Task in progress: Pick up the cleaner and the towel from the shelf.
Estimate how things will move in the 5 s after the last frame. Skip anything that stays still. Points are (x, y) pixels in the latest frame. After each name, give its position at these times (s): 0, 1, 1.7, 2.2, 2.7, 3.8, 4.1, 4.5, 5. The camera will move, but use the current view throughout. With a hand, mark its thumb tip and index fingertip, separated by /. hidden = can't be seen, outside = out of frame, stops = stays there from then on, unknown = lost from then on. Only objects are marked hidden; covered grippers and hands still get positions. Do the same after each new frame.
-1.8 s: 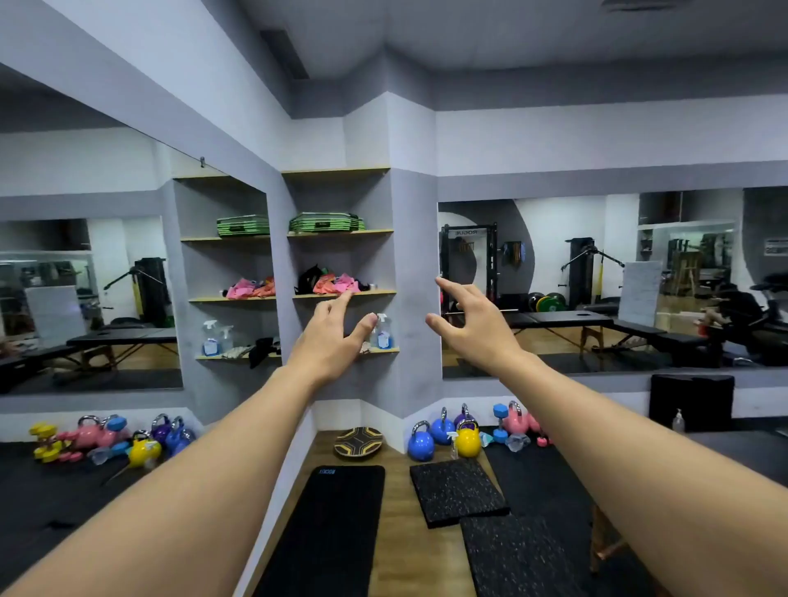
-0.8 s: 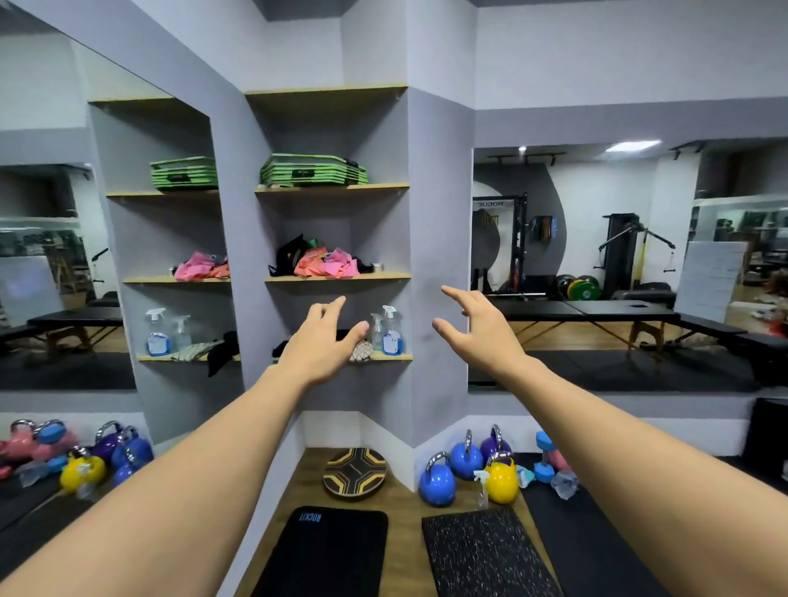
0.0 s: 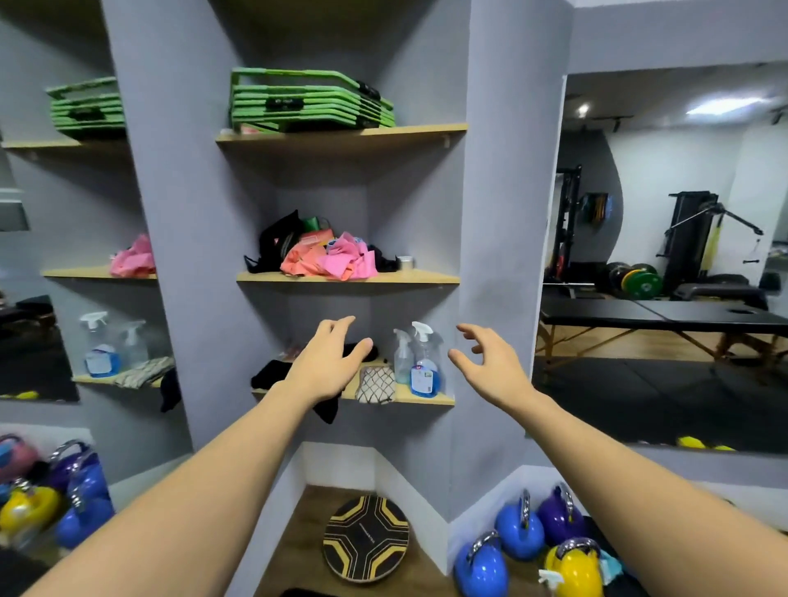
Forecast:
blue glass cleaner spray bottle: (425, 366) (421, 354) (404, 346) (409, 348) (411, 352) (415, 359) (415, 360) (419, 349) (502, 309)
white towel with diamond pattern: (376, 385) (376, 385) (376, 385) (376, 385) (376, 385) (379, 382) (380, 385) (384, 364) (462, 287)
left hand: (366, 339)/(350, 316) (383, 321)/(382, 319) (400, 318)/(401, 319) (401, 320)/(399, 326) (402, 319)/(403, 327) (390, 384)/(381, 377) (386, 381)/(383, 375) (391, 356)/(390, 350) (467, 277)/(464, 270)
right hand: (450, 351)/(457, 326) (418, 332)/(423, 329) (406, 324)/(408, 323) (406, 328)/(406, 325) (411, 331)/(411, 329) (408, 337)/(407, 338) (409, 337)/(409, 340) (419, 323)/(418, 326) (500, 269)/(497, 272)

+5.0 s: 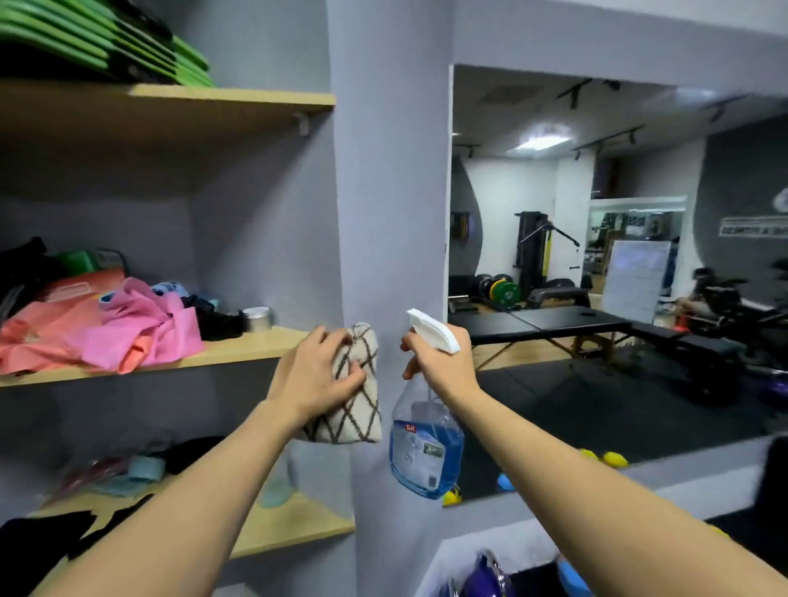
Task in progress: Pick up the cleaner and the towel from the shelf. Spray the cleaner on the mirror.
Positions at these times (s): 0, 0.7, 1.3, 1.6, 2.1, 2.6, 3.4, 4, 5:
blue glass cleaner spray bottle: (426, 427) (596, 354) (587, 242) (590, 240) (623, 247) (697, 262) (769, 246) outside outside
white towel with diamond pattern: (347, 388) (554, 311) (559, 212) (587, 203) (636, 214) (711, 224) (774, 224) outside outside
left hand: (356, 364)/(347, 348) (548, 299)/(538, 292) (543, 205)/(533, 196) (558, 195)/(548, 187) (597, 206)/(588, 198) (674, 218)/(666, 209) (731, 221)/(723, 215) outside/(783, 226) outside
right hand: (409, 343)/(406, 349) (581, 294)/(584, 302) (577, 180)/(576, 195) (584, 179)/(581, 193) (621, 191)/(615, 205) (698, 206)/(692, 218) (765, 195)/(764, 210) outside outside

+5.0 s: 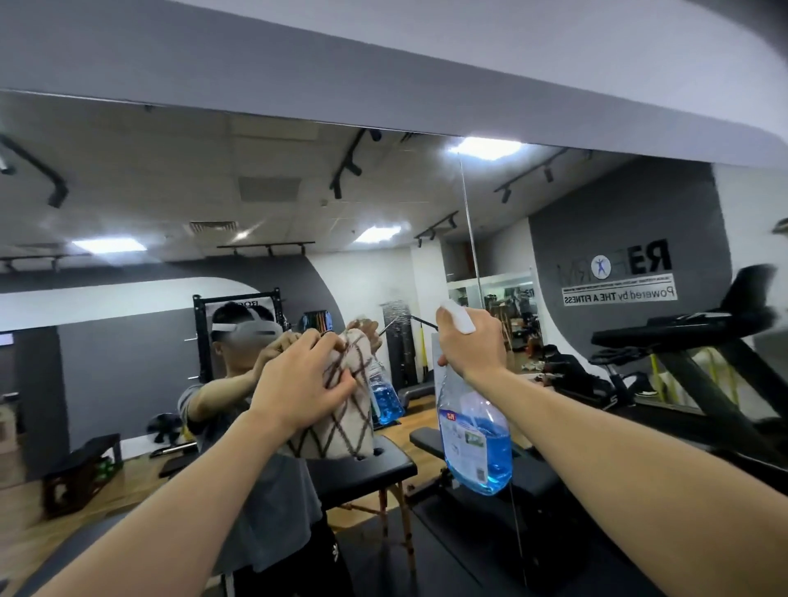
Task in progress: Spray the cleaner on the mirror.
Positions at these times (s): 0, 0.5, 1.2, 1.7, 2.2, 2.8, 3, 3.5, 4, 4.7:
blue glass cleaner spray bottle: (473, 421) (593, 428) (714, 331) (731, 319) (766, 311) (732, 287) (729, 287) (752, 278) outside outside
white towel with diamond pattern: (339, 400) (494, 378) (620, 273) (648, 281) (706, 284) (675, 251) (675, 247) (701, 249) (736, 264) (771, 263)
left hand: (352, 370)/(341, 352) (511, 353)/(487, 339) (631, 259)/(617, 243) (683, 255)/(646, 251) (732, 267)/(700, 255) (670, 251)/(678, 241) (667, 247)/(676, 240) (699, 244)/(701, 241) (730, 260)/(739, 253) (765, 257)/(772, 249)
right hand: (443, 306)/(439, 338) (566, 322)/(566, 343) (697, 252)/(704, 267) (725, 243)/(721, 256) (747, 247)/(744, 260) (725, 230)/(722, 242) (724, 229)/(720, 239) (742, 226)/(750, 240) outside outside

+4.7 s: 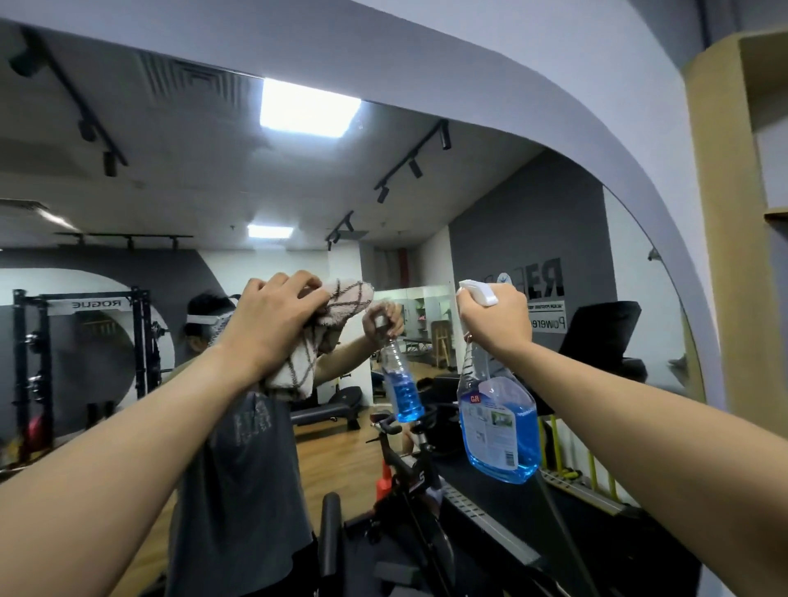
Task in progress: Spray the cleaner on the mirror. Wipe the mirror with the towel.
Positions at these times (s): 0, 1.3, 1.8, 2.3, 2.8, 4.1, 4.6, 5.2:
blue glass cleaner spray bottle: (495, 409) outside outside outside outside hidden hidden hidden
white towel with diamond pattern: (315, 335) outside outside outside outside (145, 346) (161, 357) (155, 351)
left hand: (304, 318)/(320, 297) outside outside outside outside (128, 368)/(111, 346) (122, 371)/(124, 311) (127, 378)/(118, 315)
right hand: (467, 293)/(471, 322) outside outside outside outside (165, 393)/(173, 314) (214, 340)/(195, 295) (149, 380)/(159, 321)

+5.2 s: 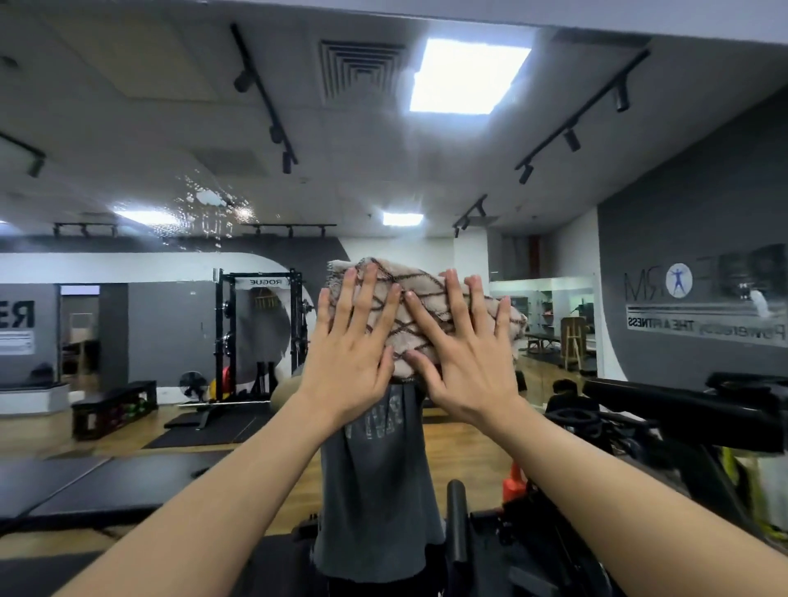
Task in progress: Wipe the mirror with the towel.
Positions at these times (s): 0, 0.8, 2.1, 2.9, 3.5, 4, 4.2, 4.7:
white towel with diamond pattern: (416, 320) (405, 329) (188, 64) outside outside outside outside outside
left hand: (391, 344)/(389, 283) (378, 361)/(364, 293) (152, 65)/(134, 3) outside outside outside outside outside
right hand: (411, 349)/(418, 291) (397, 363)/(391, 308) (148, 74)/(142, 18) outside outside outside outside outside

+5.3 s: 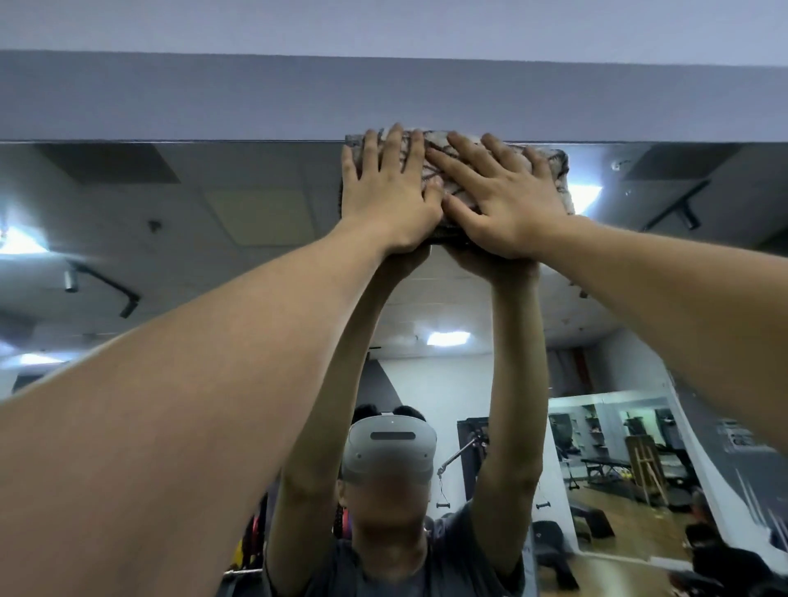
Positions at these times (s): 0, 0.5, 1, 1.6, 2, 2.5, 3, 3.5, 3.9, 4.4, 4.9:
white towel with diamond pattern: (453, 185) (499, 228) (495, 295) (649, 221) (731, 410) (673, 190) (782, 188) (675, 291) (778, 267) outside outside
left hand: (432, 179)/(413, 130) (473, 238)/(449, 184) (465, 307)/(430, 243) (624, 221)/(598, 171) (707, 446)/(657, 358) (652, 190)/(625, 141) (764, 184)/(738, 137) (664, 313)/(612, 255) (782, 269)/(725, 216) outside outside/(769, 141)
right hand: (444, 188)/(432, 143) (490, 252)/(475, 205) (486, 328)/(460, 268) (650, 234)/(624, 190) (734, 468)/(688, 384) (685, 197)/(655, 154) outside/(765, 148) (694, 337)/(655, 272) outside/(766, 237) outside outside

